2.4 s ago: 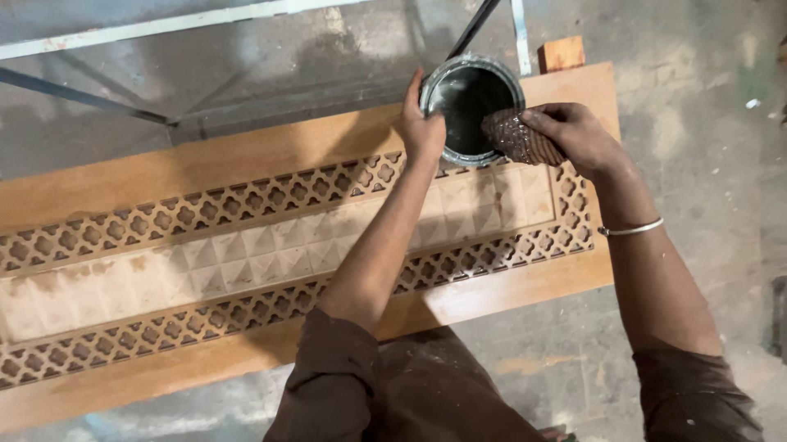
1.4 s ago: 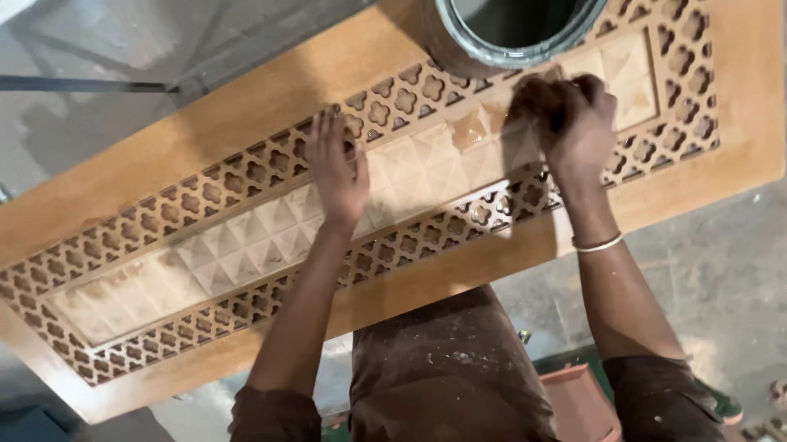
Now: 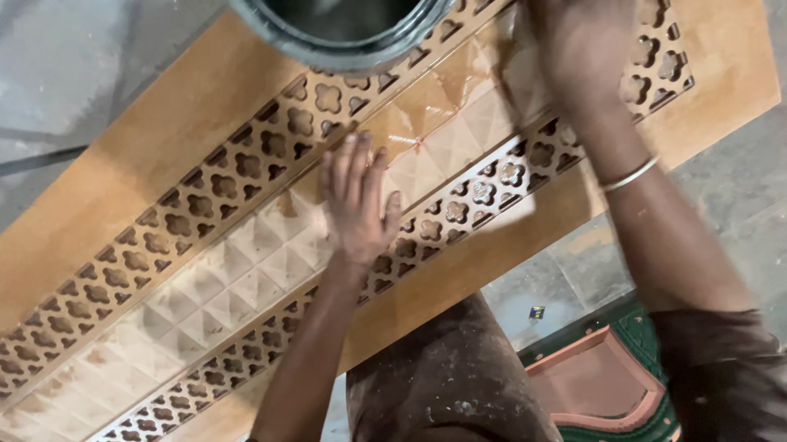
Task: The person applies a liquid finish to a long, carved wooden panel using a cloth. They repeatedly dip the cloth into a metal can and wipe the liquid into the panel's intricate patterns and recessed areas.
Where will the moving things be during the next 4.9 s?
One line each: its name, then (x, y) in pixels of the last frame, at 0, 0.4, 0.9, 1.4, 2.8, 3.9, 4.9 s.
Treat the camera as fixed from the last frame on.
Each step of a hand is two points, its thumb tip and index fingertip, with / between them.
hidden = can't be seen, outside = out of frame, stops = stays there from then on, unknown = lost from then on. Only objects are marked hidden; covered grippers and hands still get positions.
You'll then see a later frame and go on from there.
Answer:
brown finish-soaked cloth: (536, 17) outside outside (394, 118) outside (355, 220) (321, 180)
left hand: (392, 190)/(377, 147) (433, 174)/(418, 130) (438, 173)/(418, 127) (396, 182)/(372, 134) (259, 213)/(221, 186) (213, 252)/(168, 230) (153, 301)/(125, 270)
right hand: (540, 3)/(543, 2) (535, 6)/outside (562, 15)/outside (415, 123)/(411, 108) outside (355, 230)/(358, 194) (334, 188)/(315, 177)

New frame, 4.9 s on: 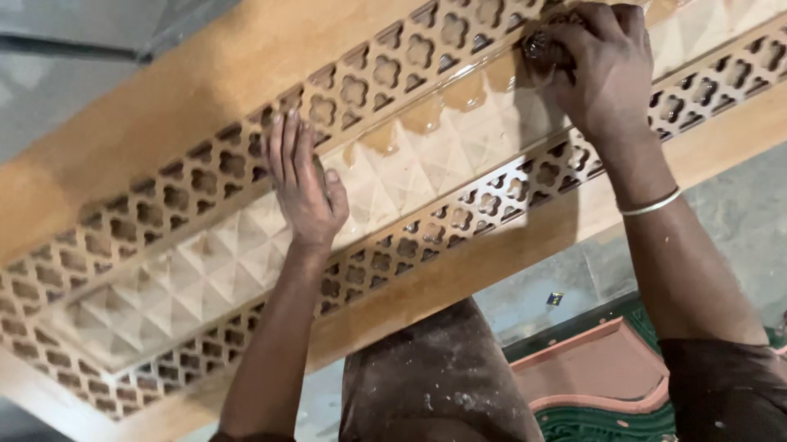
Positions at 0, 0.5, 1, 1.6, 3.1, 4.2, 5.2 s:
brown finish-soaked cloth: (550, 45) (289, 183) (193, 241) (254, 213) (56, 341) (115, 343) (110, 360)
left hand: (326, 164)/(304, 121) (209, 252)/(187, 220) (109, 300)/(75, 277) (43, 348)/(12, 326) (4, 374)/outside (8, 370)/outside (5, 372)/outside
right hand: (559, 58)/(547, 40) (297, 197)/(278, 183) (193, 254)/(187, 245) (269, 225)/(245, 207) (66, 354)/(28, 340) (135, 359)/(112, 362) (129, 375)/(103, 370)

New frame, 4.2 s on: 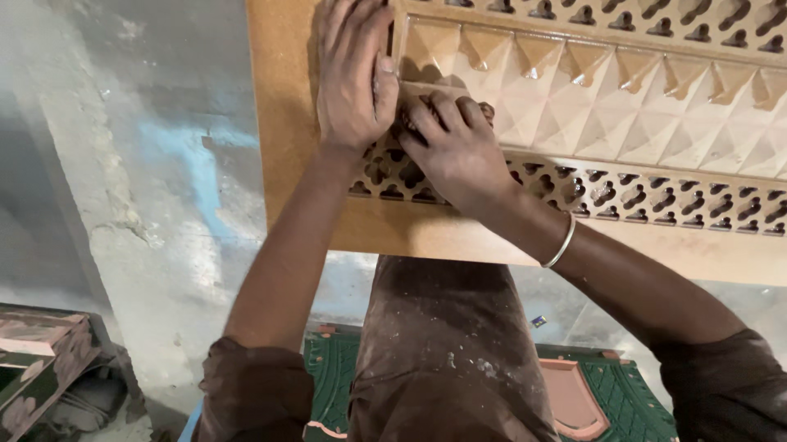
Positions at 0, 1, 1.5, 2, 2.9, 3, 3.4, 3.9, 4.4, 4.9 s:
brown finish-soaked cloth: (445, 115) (425, 131) (446, 133) (566, 148) (617, 153) (587, 147) outside outside outside outside
left hand: (385, 55)/(386, 11) (392, 55)/(395, 11) (401, 60)/(402, 11) (422, 78)/(416, 24) (680, 170)/(666, 120) (696, 163)/(675, 110) (720, 157)/(727, 116) outside outside outside
right hand: (446, 149)/(418, 135) (424, 161)/(412, 136) (462, 168)/(440, 143) (533, 178)/(545, 148) (598, 196)/(594, 164) (556, 188)/(560, 152) outside outside outside outside

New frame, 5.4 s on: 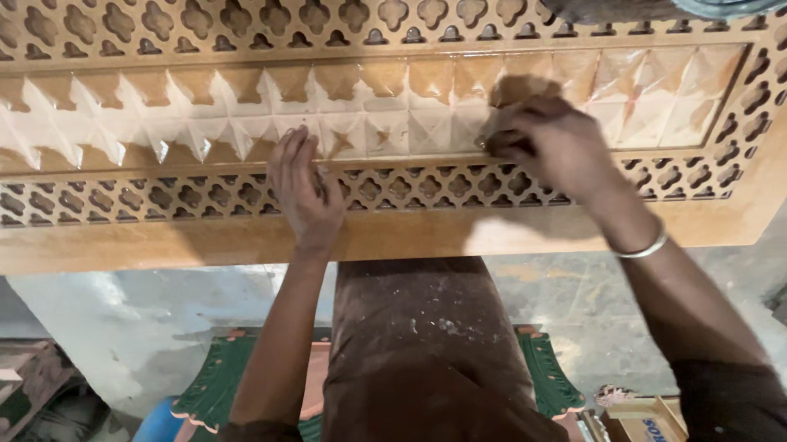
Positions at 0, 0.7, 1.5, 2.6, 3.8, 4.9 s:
brown finish-soaked cloth: (514, 133) (463, 146) (613, 144) (618, 144) (634, 156) (597, 120)
left hand: (321, 171)/(313, 139) (213, 167)/(199, 141) (370, 127)/(369, 100) (598, 123)/(605, 103) (607, 166)/(653, 125) (465, 138)/(476, 107)
right hand: (498, 147)/(503, 131) (456, 157)/(458, 142) (601, 148)/(601, 139) (627, 155)/(623, 138) (624, 186)/(656, 150) (600, 119)/(592, 122)

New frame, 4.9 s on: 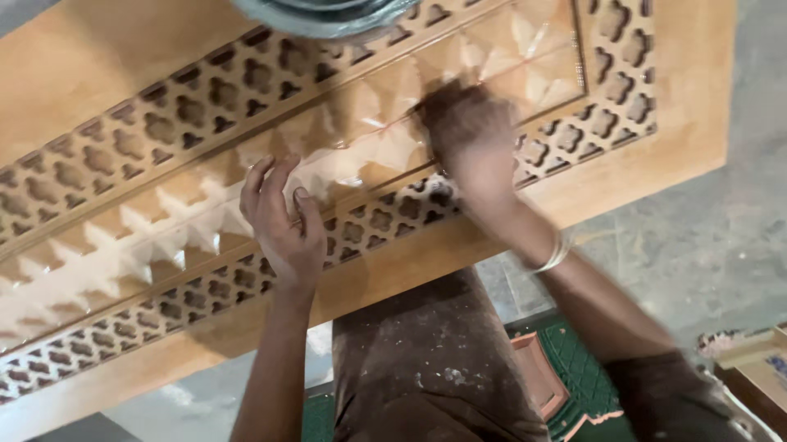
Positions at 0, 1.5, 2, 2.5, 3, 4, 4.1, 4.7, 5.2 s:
brown finish-soaked cloth: (450, 110) outside (439, 123) (225, 226) (213, 231) outside outside outside outside
left hand: (299, 194)/(292, 162) (266, 230)/(243, 198) (198, 261)/(174, 230) (109, 283)/(94, 258) (54, 321)/(27, 297) outside outside outside outside
right hand: (451, 110)/(447, 114) outside (474, 97)/(451, 50) (234, 236)/(198, 208) (221, 234)/(191, 217) outside outside outside outside

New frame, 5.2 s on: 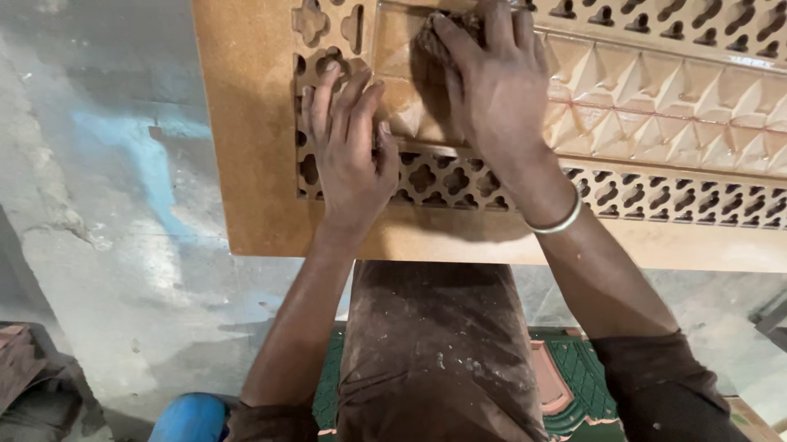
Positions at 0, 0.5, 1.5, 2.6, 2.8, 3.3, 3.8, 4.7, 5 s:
brown finish-soaked cloth: (453, 37) (449, 77) (414, 60) (506, 47) (474, 129) (475, 138) (553, 73) (566, 68) (527, 145)
left hand: (379, 119)/(379, 83) (378, 128)/(378, 92) (394, 139)/(396, 96) (401, 129)/(405, 86) (412, 135)/(414, 89) (427, 139)/(432, 91) (458, 134)/(467, 92) (489, 155)/(501, 117) (486, 144)/(495, 106)
right hand: (457, 57)/(441, 23) (454, 76)/(433, 54) (421, 67)/(415, 33) (513, 63)/(505, 31) (494, 125)/(482, 103) (499, 158)/(489, 135) (540, 77)/(571, 47) (563, 90)/(572, 61) (541, 159)/(533, 140)

